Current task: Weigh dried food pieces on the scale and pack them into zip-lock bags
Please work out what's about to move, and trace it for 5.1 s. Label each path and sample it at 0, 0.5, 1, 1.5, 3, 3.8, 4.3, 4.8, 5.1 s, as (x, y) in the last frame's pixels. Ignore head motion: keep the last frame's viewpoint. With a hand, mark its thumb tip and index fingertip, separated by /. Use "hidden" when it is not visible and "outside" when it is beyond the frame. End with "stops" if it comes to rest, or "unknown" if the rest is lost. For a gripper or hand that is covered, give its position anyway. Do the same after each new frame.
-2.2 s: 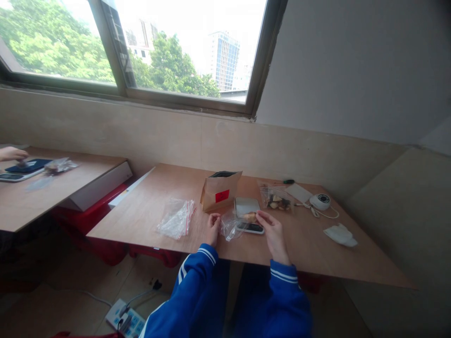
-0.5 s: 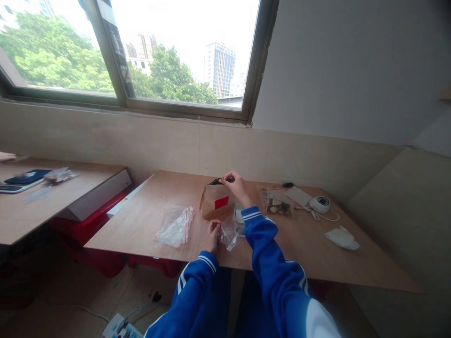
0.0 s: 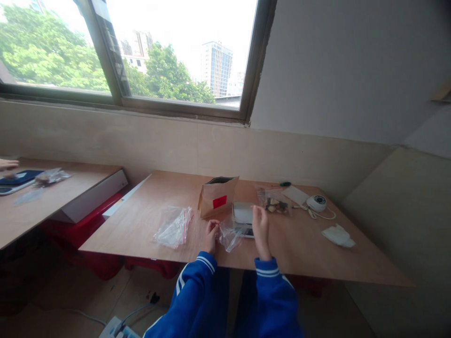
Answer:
clear zip-lock bag: (230, 236) (229, 241) (233, 241) (215, 238) (178, 226) stops
clear zip-lock bag with red seal: hidden hidden hidden hidden hidden (278, 203) (292, 219) (236, 253) (238, 254)
zip-lock bag of dried slices: (274, 203) (274, 203) (274, 203) (274, 203) hidden hidden (277, 234) stops
left hand: (220, 224)/(218, 225) (218, 232)/(216, 232) (215, 229)/(220, 231) (204, 224)/(203, 223) (191, 237)/(195, 236) (238, 251)/(240, 254) (236, 247)/(237, 240) (228, 243)/(229, 245) (235, 258)/(231, 261)

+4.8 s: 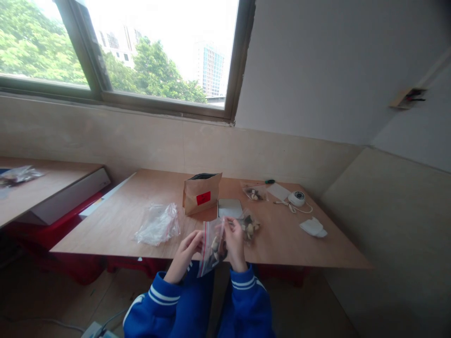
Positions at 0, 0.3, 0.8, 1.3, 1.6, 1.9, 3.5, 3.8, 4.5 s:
clear zip-lock bag with red seal: (214, 246) (216, 247) (199, 244) (198, 238) (223, 234) (220, 225) (206, 228) stops
thin tan dried slice: hidden hidden hidden hidden hidden hidden (209, 222) (212, 202) (204, 177)
left hand: (205, 236)/(208, 239) (211, 250)/(209, 253) (203, 236)/(199, 244) (207, 236)/(203, 243) (208, 244)/(201, 251) (197, 229)/(207, 231) (197, 222)/(202, 224) stops
right hand: (226, 217)/(225, 221) (225, 218)/(225, 220) (203, 238)/(203, 238) (205, 237)/(207, 243) (237, 224)/(241, 230) (236, 221)/(238, 227) (210, 223)/(208, 220) (213, 204)/(213, 202) (207, 179)/(203, 177)

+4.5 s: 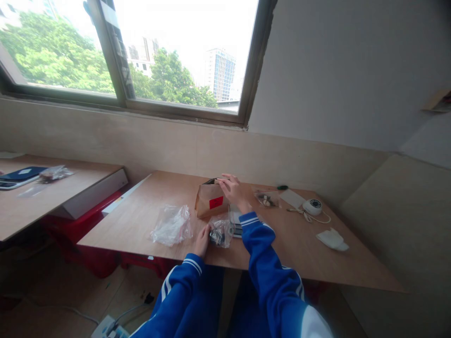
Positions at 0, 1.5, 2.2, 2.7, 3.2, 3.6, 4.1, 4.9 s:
large dark dried pieces: hidden (224, 231) (238, 193) (222, 177) (220, 178) (223, 177) hidden hidden
right hand: (222, 183)/(218, 181) (224, 230)/(224, 226) (239, 194)/(239, 191) (226, 179)/(219, 180) (225, 181)/(216, 179) (224, 181)/(221, 170) (236, 189)/(232, 183) (213, 234)/(214, 228)

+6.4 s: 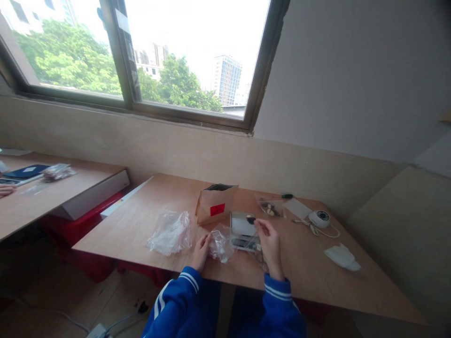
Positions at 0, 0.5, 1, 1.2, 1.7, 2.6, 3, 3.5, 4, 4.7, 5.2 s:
clear zip-lock bag with red seal: (221, 244) (221, 246) (224, 241) (228, 241) (213, 254) (176, 230) stops
zip-lock bag of dried slices: (252, 246) (252, 246) (252, 246) (252, 246) (252, 246) (271, 252) (242, 246) (209, 256) (209, 249) (235, 255) (219, 247)
left hand: (212, 236)/(214, 234) (213, 236)/(215, 235) (213, 239)/(215, 233) (212, 241)/(214, 233) (210, 242)/(209, 244) (184, 236)/(184, 228) (212, 229)/(220, 236) (213, 240)/(210, 246) (223, 246)/(214, 255) (220, 254)/(214, 266) (211, 233)/(220, 232)
right hand: (256, 222)/(253, 222) (229, 190)/(228, 187) (231, 244)/(232, 241) (232, 245)/(233, 246) (219, 262)/(220, 258) (272, 250)/(270, 245) (251, 248)/(244, 241) (225, 267)/(212, 255) (218, 254)/(219, 257) (256, 243)/(255, 246) (234, 244)/(235, 240)

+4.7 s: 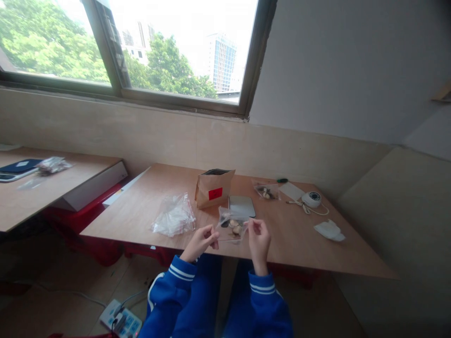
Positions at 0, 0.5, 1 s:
zip-lock bag of dried slices: (232, 226) (218, 223) (215, 216)
left hand: (219, 230)/(214, 241) (211, 215)/(218, 214) (209, 212)/(212, 209)
right hand: (251, 220)/(251, 223) (231, 222)/(232, 220) (216, 213)/(214, 206)

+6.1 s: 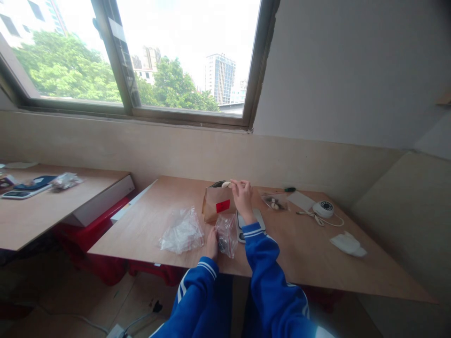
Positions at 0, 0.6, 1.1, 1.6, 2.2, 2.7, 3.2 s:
small dark dried piece: hidden hidden hidden (223, 248) (240, 207) hidden hidden
right hand: (233, 185)/(231, 181) (237, 190)/(233, 189) (228, 240)/(227, 239) (221, 249)/(221, 246) (245, 206)/(240, 205) (241, 208)/(239, 201) (229, 240)/(239, 229)

